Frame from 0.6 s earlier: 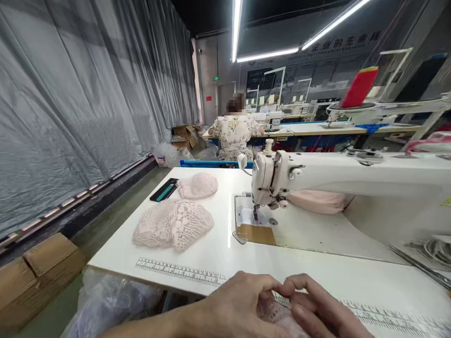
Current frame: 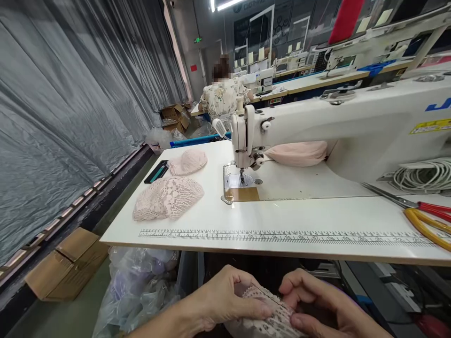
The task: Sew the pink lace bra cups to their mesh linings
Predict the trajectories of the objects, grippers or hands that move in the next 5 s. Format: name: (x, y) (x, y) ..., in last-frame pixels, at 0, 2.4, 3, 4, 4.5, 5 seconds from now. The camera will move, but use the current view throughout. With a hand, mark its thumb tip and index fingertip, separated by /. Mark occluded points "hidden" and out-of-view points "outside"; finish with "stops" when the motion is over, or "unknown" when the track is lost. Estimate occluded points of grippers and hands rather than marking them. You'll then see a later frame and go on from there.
pink lace bra cup with mesh lining: (266, 316) (282, 321) (281, 323) (267, 324) (265, 316) (226, 220)
left hand: (279, 317)/(269, 308) (297, 322)/(285, 329) (291, 332)/(275, 326) outside/(245, 333) (273, 331)/(259, 321) (242, 203)/(233, 203)
right hand: (285, 312)/(282, 303) (290, 311)/(307, 332) (285, 306)/(295, 331) unknown

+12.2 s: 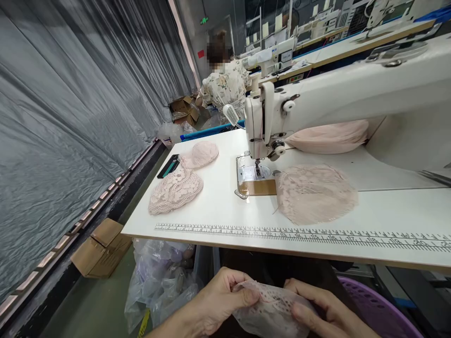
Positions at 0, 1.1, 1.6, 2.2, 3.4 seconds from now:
pink lace bra cup with mesh lining: (271, 310) (277, 300) (300, 308) (294, 317) (287, 315)
left hand: (265, 295)/(263, 301) (283, 284)/(280, 309) (296, 289)/(292, 309) (310, 299)/(308, 315) (297, 329)/(269, 317)

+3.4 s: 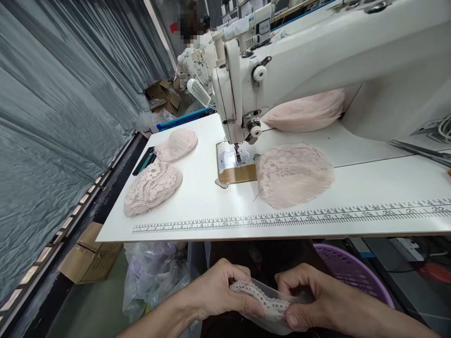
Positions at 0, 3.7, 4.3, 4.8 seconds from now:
pink lace bra cup with mesh lining: (266, 305) (223, 166) (218, 163) (217, 175)
left hand: (275, 321)/(250, 310) (224, 162)/(231, 163) (238, 169)/(230, 173) (224, 148)/(220, 148)

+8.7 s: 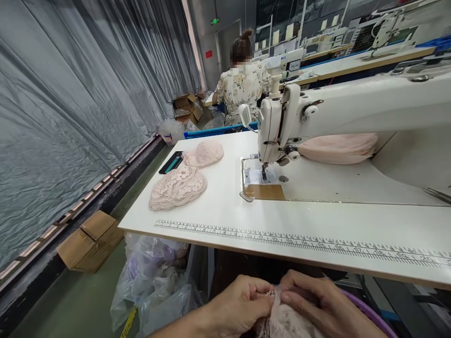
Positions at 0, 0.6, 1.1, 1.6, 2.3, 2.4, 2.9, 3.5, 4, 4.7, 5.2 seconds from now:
pink lace bra cup with mesh lining: (285, 321) (284, 295) (283, 292) (263, 296) (268, 308) (269, 311) (276, 321) (253, 314) (243, 310) (246, 326) (261, 316)
pink lace bra cup with mesh lining: (280, 317) (280, 298) (279, 295) (259, 298) (263, 308) (264, 312) (271, 323) (250, 311) (240, 309) (243, 322) (258, 313)
left hand: (286, 300)/(279, 308) (262, 305)/(289, 303) (283, 289)/(286, 305) (252, 289)/(258, 293) (250, 297)/(246, 305) (261, 326)/(258, 308) (273, 329)/(267, 331) (246, 324)/(225, 313) (233, 312)/(219, 304) (241, 331)/(225, 320) (240, 331)/(227, 322)
right hand: (283, 300)/(293, 320) (280, 281)/(296, 297) (273, 286)/(284, 293) (282, 304)/(286, 310) (280, 326)/(293, 330) (277, 323)/(288, 333) (286, 319)/(287, 328) (278, 320)/(262, 293) (262, 311)/(275, 323) (258, 315)/(254, 310) (280, 284)/(274, 296)

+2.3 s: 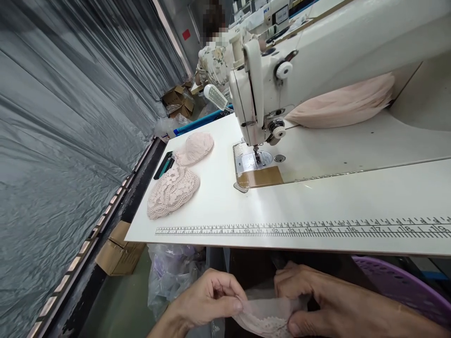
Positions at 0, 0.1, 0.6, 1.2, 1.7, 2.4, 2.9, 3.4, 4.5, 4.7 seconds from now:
pink lace bra cup with mesh lining: (268, 317) (270, 321) (280, 330) (256, 321) (247, 315) (251, 332) (265, 320) (258, 327) (254, 329) (254, 327)
pink lace bra cup with mesh lining: (265, 315) (267, 319) (277, 328) (254, 317) (245, 312) (249, 328) (264, 316) (256, 323) (252, 325) (252, 323)
left hand: (246, 308)/(249, 311) outside/(263, 312) outside/(274, 337) (248, 334)/(230, 321) (237, 318)/(223, 311) outside/(227, 332) outside/(227, 336) outside/(235, 329) outside/(230, 333) outside/(232, 331)
right hand: (285, 334)/(301, 337) (281, 331)/outside (295, 320)/(297, 330) (287, 320)/(269, 290) (271, 311)/(286, 322) (267, 315)/(263, 310) (289, 277)/(283, 290) (283, 333)/(261, 307) (275, 323)/(275, 315) (279, 317)/(293, 325)

